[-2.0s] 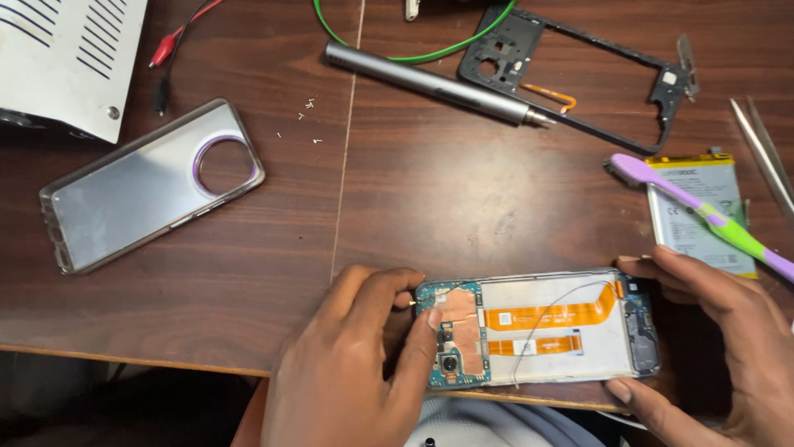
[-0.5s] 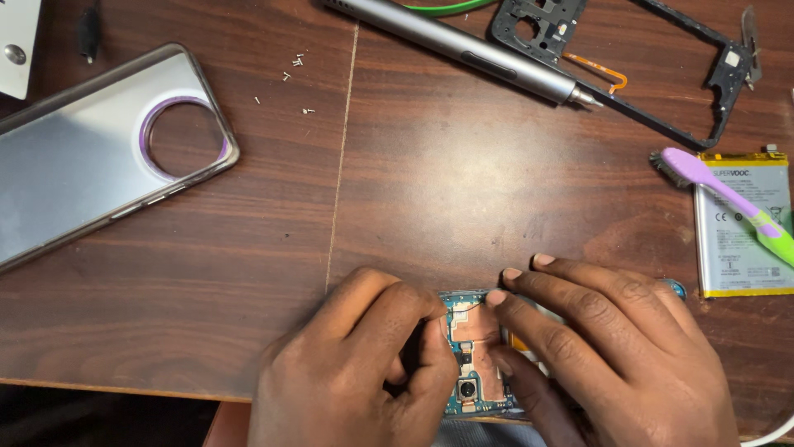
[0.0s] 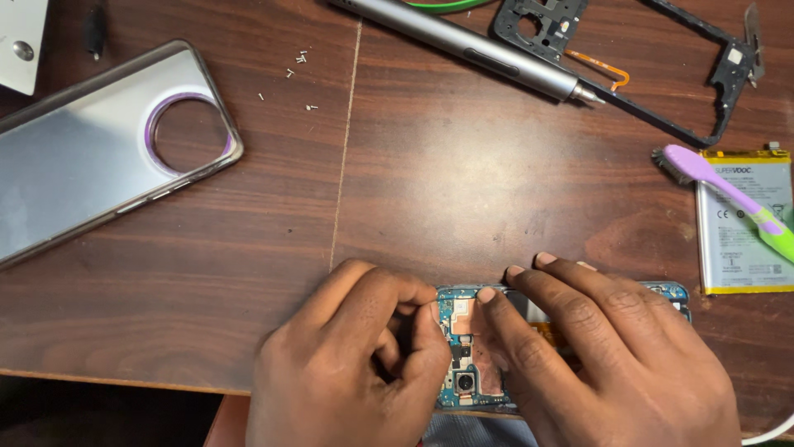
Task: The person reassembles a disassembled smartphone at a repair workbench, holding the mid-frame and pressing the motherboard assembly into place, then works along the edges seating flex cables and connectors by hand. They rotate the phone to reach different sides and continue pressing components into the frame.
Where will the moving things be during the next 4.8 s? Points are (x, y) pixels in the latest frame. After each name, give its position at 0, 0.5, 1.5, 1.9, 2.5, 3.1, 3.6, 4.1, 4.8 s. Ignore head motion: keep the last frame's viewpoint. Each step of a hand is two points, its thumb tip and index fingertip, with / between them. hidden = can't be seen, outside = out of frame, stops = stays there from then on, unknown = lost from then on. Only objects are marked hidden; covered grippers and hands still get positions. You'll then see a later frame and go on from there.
opened smartphone with exposed motherboard: (556, 348) (553, 346) (552, 348) (552, 349) (555, 351) (557, 349) (556, 346) (550, 343) outside
left hand: (426, 315)/(420, 313) (426, 313)/(424, 303) (436, 317)/(435, 309) (437, 311)/(432, 306) (442, 313)/(440, 307) (433, 314)/(434, 309) (423, 317)/(426, 299) (407, 322)/(392, 258) (514, 423)/(509, 376)
right hand: (499, 341)/(496, 297) (505, 338)/(522, 291) (467, 318)/(477, 285) (510, 304)/(525, 260) (515, 315)/(504, 289) (507, 331)/(478, 293) (501, 363)/(493, 282) (540, 400)/(554, 277) (621, 391)/(605, 347)

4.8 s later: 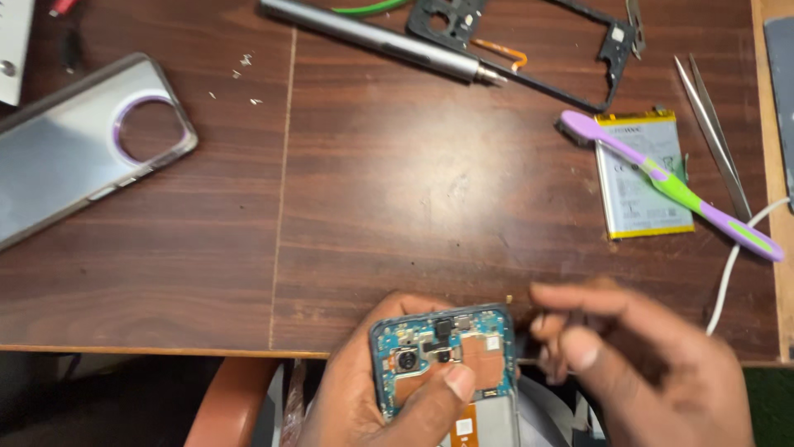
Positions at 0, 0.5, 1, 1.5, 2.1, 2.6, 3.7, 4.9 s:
opened smartphone with exposed motherboard: (453, 404) (478, 396) (490, 391) (492, 394) (497, 403) (494, 409) (513, 417) (528, 427)
left hand: (458, 370)/(460, 336) (494, 356)/(479, 303) (540, 399)/(533, 373) (546, 400)/(530, 395) (557, 416)/(534, 378) (531, 379)/(468, 276) (551, 374)/(517, 349) (569, 380)/(528, 354)
right hand: (569, 347)/(556, 311) (588, 336)/(579, 327) (605, 382)/(586, 378) (607, 348)/(553, 318) (572, 381)/(575, 374) (565, 391)/(575, 383) (599, 392)/(593, 369) (613, 398)/(613, 381)

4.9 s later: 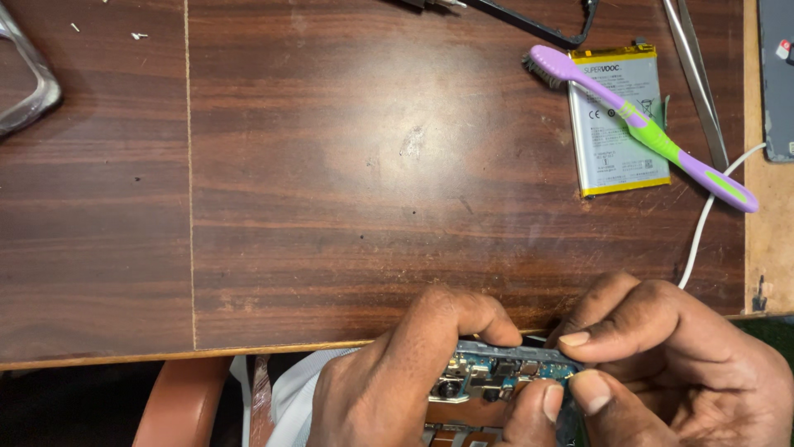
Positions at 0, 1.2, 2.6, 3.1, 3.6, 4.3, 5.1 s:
opened smartphone with exposed motherboard: (496, 407) (447, 402) (437, 400) (441, 400) (438, 398) (454, 405) (468, 411)
left hand: (540, 365)/(495, 333) (492, 371)/(455, 316) (482, 363)/(444, 309) (488, 364)/(446, 305) (487, 353)/(449, 311) (504, 381)/(456, 320) (513, 383)/(465, 324)
right hand: (581, 365)/(582, 349) (547, 352)/(535, 314) (507, 406)/(522, 371) (501, 400)/(517, 389) (502, 400)/(524, 395) (562, 369)/(559, 311) (536, 367)/(526, 327)

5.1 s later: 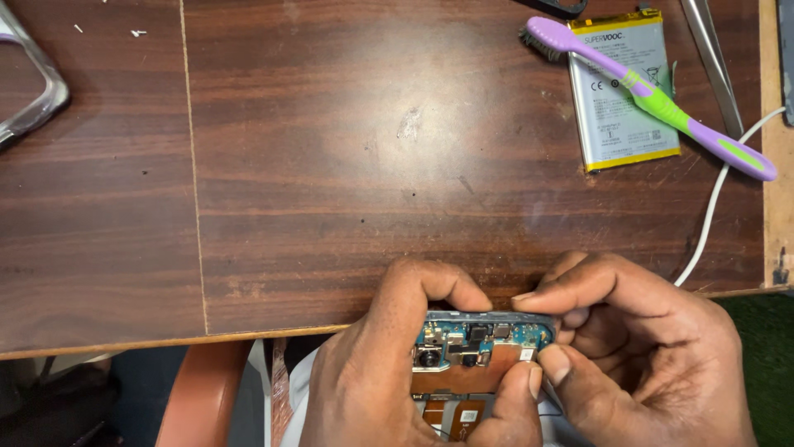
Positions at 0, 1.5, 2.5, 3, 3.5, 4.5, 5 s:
opened smartphone with exposed motherboard: (474, 392) (447, 392) (467, 392) (464, 393) (457, 389) stops
left hand: (515, 362)/(467, 306) (481, 356)/(442, 300) (502, 374)/(459, 303) (493, 375)/(455, 303) (491, 367)/(446, 297) (487, 370)/(445, 294) (489, 373)/(445, 297)
right hand: (543, 348)/(532, 309) (523, 401)/(531, 381) (536, 354)/(518, 286) (546, 357)/(528, 289) (535, 382)/(515, 277) (512, 393)/(528, 280) (513, 380)/(530, 284)

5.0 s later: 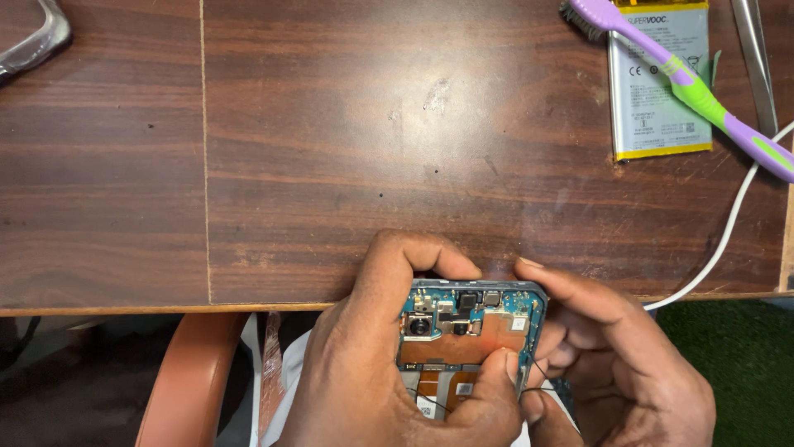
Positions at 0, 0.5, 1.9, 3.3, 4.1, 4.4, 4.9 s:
left hand: (502, 360)/(458, 281) (509, 362)/(463, 283) (508, 349)/(475, 277) (512, 371)/(469, 276) (514, 365)/(469, 269) (513, 372)/(468, 271) (507, 372)/(468, 267)
right hand: (518, 369)/(541, 274) (527, 342)/(544, 275) (527, 346)/(539, 274) (537, 345)/(551, 278) (539, 345)/(549, 277) (533, 343)/(543, 272) (533, 341)/(534, 268)

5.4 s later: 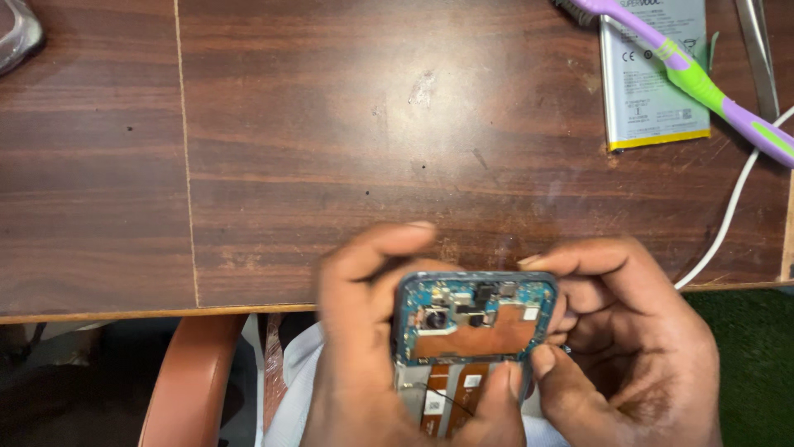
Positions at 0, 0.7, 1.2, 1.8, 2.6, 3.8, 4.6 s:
opened smartphone with exposed motherboard: (466, 375) (391, 312) (304, 289) (437, 255) (482, 303) (449, 275) (446, 264)
left hand: (505, 359)/(431, 240) (410, 280)/(374, 204) (194, 298)/(180, 203) (393, 314)/(352, 305) (573, 289)/(597, 264) (511, 288)/(498, 249) (500, 298)/(470, 256)
right hand: (541, 348)/(541, 272) (573, 316)/(554, 240) (452, 362)/(498, 282) (606, 268)/(601, 193) (589, 295)/(581, 226) (590, 274)/(601, 207) (595, 271)/(596, 207)

